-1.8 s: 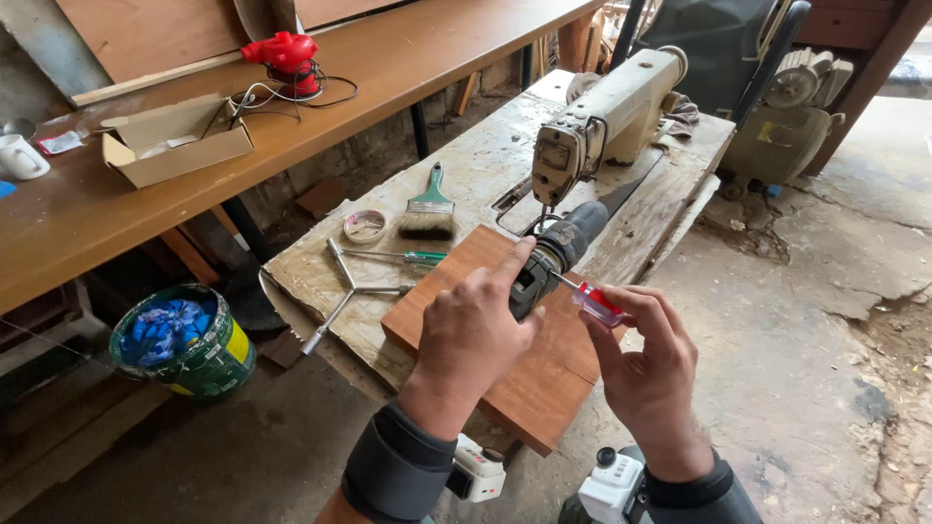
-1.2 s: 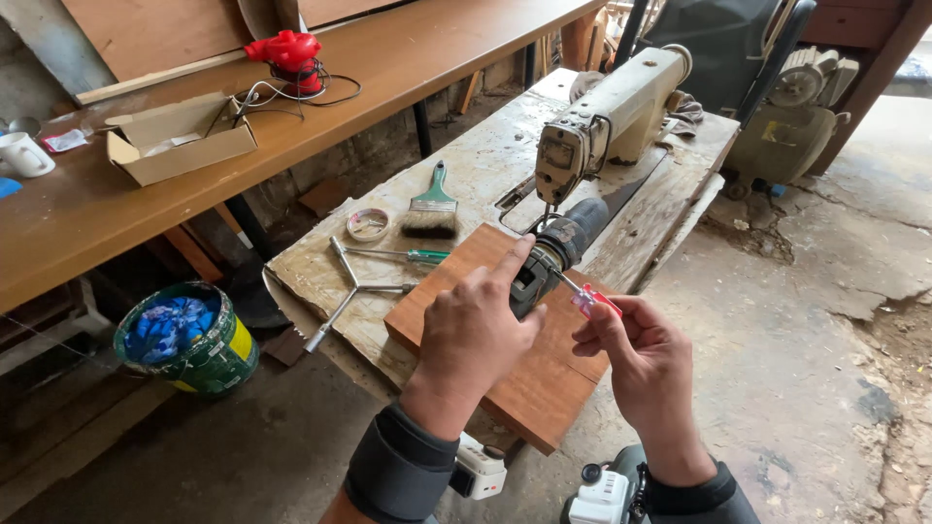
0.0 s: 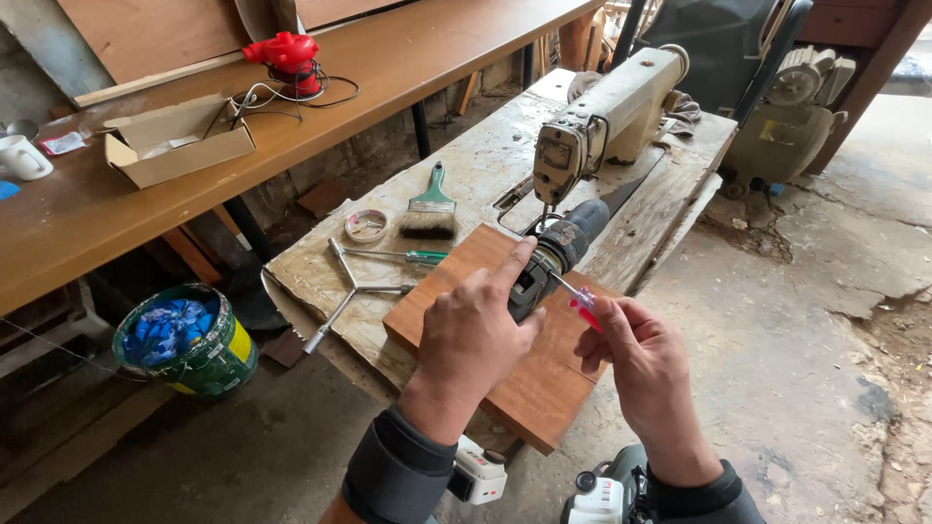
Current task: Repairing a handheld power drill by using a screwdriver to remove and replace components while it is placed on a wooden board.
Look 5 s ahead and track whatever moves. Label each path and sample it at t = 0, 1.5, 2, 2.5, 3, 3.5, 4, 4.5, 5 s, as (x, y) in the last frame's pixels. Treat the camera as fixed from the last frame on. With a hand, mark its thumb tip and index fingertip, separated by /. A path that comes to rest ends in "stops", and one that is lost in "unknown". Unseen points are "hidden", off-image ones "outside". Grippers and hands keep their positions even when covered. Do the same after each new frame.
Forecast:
right hand: (606, 306)/(583, 312) (611, 306)/(590, 314) (616, 301)/(587, 318) (591, 316)/(606, 286) (612, 307)/(598, 307) (613, 305)/(580, 329) (587, 317)/(605, 292) (597, 308)/(593, 306) (609, 297)/(583, 309)

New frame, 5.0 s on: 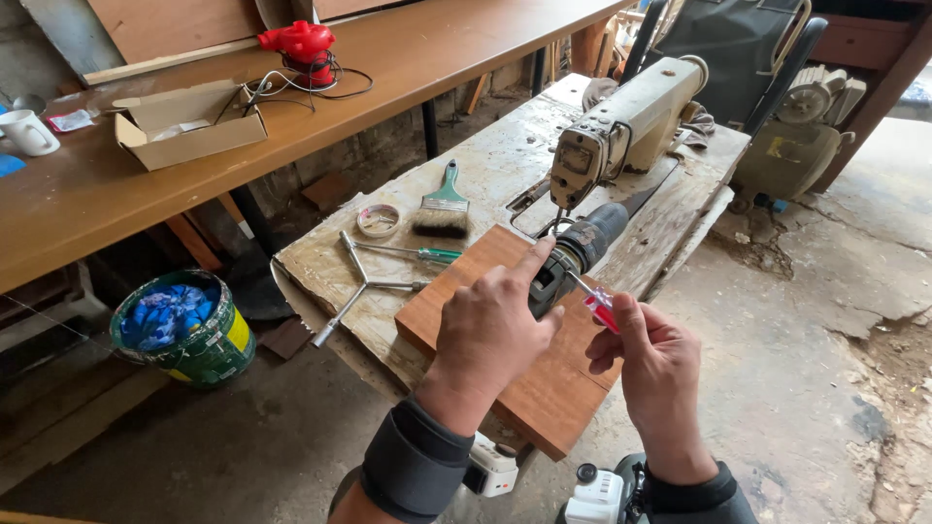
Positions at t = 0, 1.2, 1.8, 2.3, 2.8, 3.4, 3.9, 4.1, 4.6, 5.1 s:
stubby red-handled screwdriver: (599, 303) (598, 300) (621, 305) (605, 301) (606, 302) (606, 303) (622, 299) (613, 305) (604, 300) (602, 304)
right hand: (626, 302)/(597, 313) (620, 304)/(600, 319) (617, 319)/(632, 295) (626, 308)/(610, 305) (633, 305)/(607, 305) (632, 304)/(605, 315) (618, 317)/(636, 288) (625, 314)/(618, 306) (624, 307)/(609, 304) (621, 306)/(605, 312)

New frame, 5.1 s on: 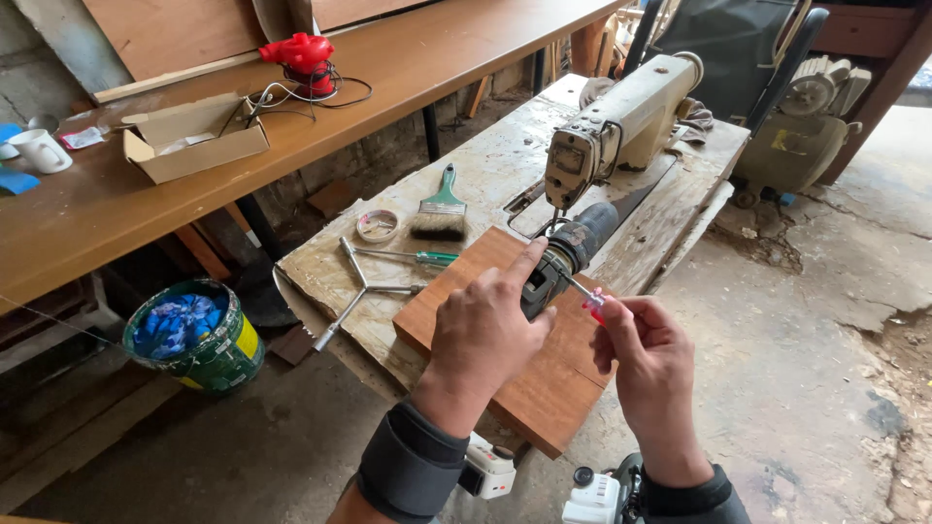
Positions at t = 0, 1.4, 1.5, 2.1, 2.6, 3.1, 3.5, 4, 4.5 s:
stubby red-handled screwdriver: (596, 303) (599, 308) (611, 309) (622, 303) (601, 300) (586, 301) (580, 301) (584, 301) (575, 298)
right hand: (614, 304)/(600, 311) (617, 313)/(601, 320) (606, 319)/(618, 303) (618, 319)/(633, 299) (569, 294)/(580, 284) (566, 297)/(572, 281) (557, 295)/(571, 274) (557, 284)/(570, 281) (550, 286)/(564, 276)

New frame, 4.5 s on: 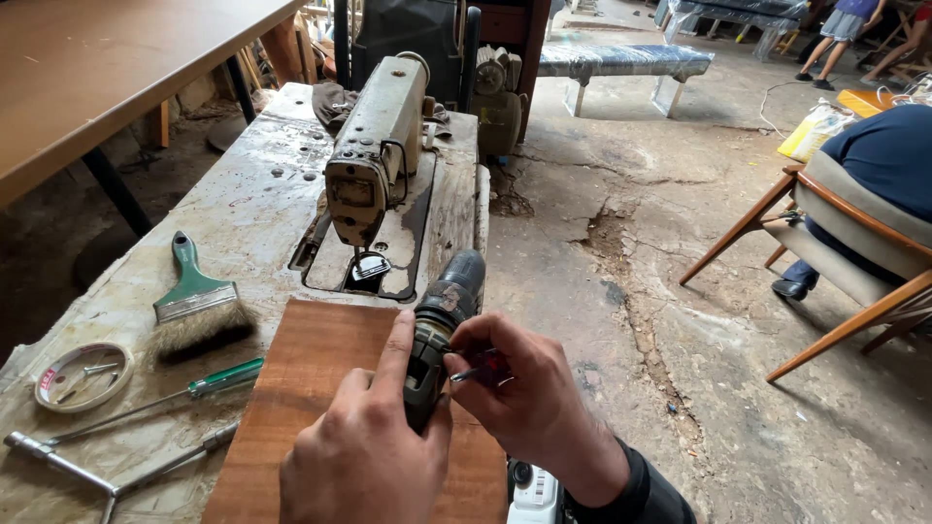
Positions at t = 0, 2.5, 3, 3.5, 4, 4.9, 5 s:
dark gray cordless power drill: (435, 335) hidden hidden (363, 357) (392, 353) stops
stubby red-handled screwdriver: (485, 368) (245, 279) (126, 325) (442, 292) (503, 318) (511, 332) (514, 333)
right hand: (450, 367)/(458, 347) (247, 286)/(248, 280) (134, 336)/(150, 323) (436, 315)/(429, 273) (503, 336)/(496, 299) (514, 355)/(505, 307) (516, 358)/(507, 310)

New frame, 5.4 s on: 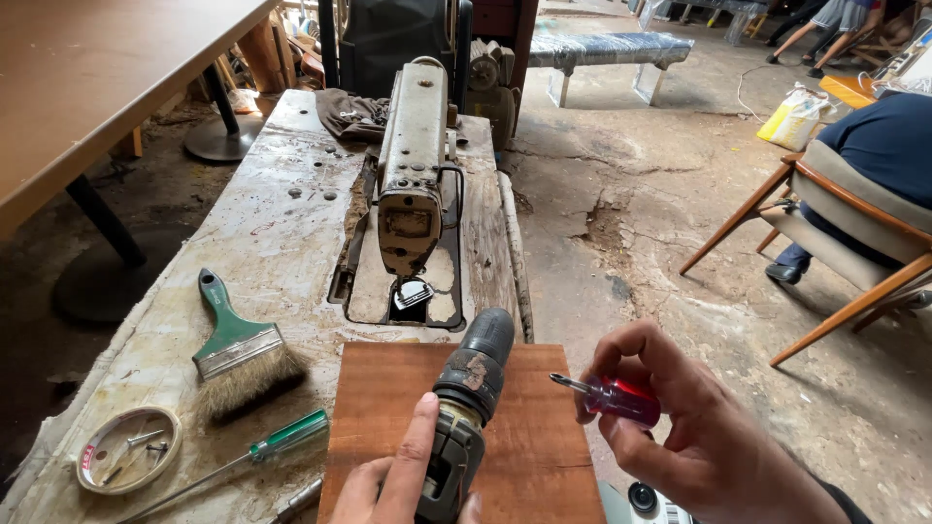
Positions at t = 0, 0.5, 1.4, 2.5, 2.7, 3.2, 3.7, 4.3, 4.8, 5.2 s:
dark gray cordless power drill: (465, 413) (467, 409) (494, 410) (479, 404) (482, 406) (471, 398) (465, 396) (451, 395) (440, 407) (479, 424)
stubby red-handled screwdriver: (613, 397) (553, 431) (564, 440) (560, 438) (558, 438) (552, 438) (528, 484) (531, 494) (556, 511) (588, 515)
left hand: (463, 495)/(427, 392) (469, 492)/(432, 375) (498, 480)/(470, 374) (483, 480)/(446, 371) (478, 486)/(442, 376) (471, 474)/(438, 363) (465, 487)/(445, 366) (456, 512)/(462, 378) (459, 491)/(438, 379) (502, 501)/(465, 392)
right hand: (615, 427)/(603, 375) (548, 466)/(533, 420) (561, 468)/(552, 412) (559, 465)/(553, 412) (558, 461)/(550, 412) (548, 455)/(538, 412) (518, 497)/(513, 452) (518, 505)/(516, 463) outside/(538, 486) outside/(567, 491)

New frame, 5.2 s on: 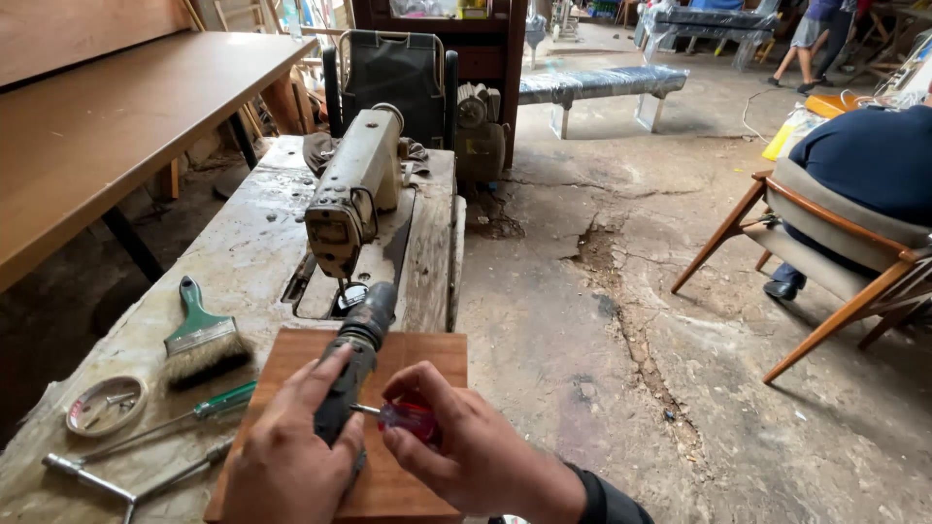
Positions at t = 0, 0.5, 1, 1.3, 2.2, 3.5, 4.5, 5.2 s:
dark gray cordless power drill: (351, 364) (351, 381) (347, 377) (349, 385) (350, 371) (353, 376) (354, 369) (363, 367)
stubby red-handled screwdriver: (402, 418) (416, 430) (424, 415) (426, 419) (403, 425) (398, 424) (381, 444) (379, 447)
left hand: (366, 423)/(341, 339) (366, 431)/(337, 349) (361, 427)/(334, 344) (363, 436)/(333, 355) (366, 425)/(309, 342) (364, 441)/(335, 345) (361, 452)/(337, 335) (391, 445)/(343, 334)
right hand: (388, 440)/(392, 403) (403, 448)/(404, 405) (414, 430)/(402, 399) (424, 427)/(402, 396) (401, 450)/(394, 403) (401, 447)/(402, 416) (384, 468)/(381, 432) (382, 451)/(382, 454)

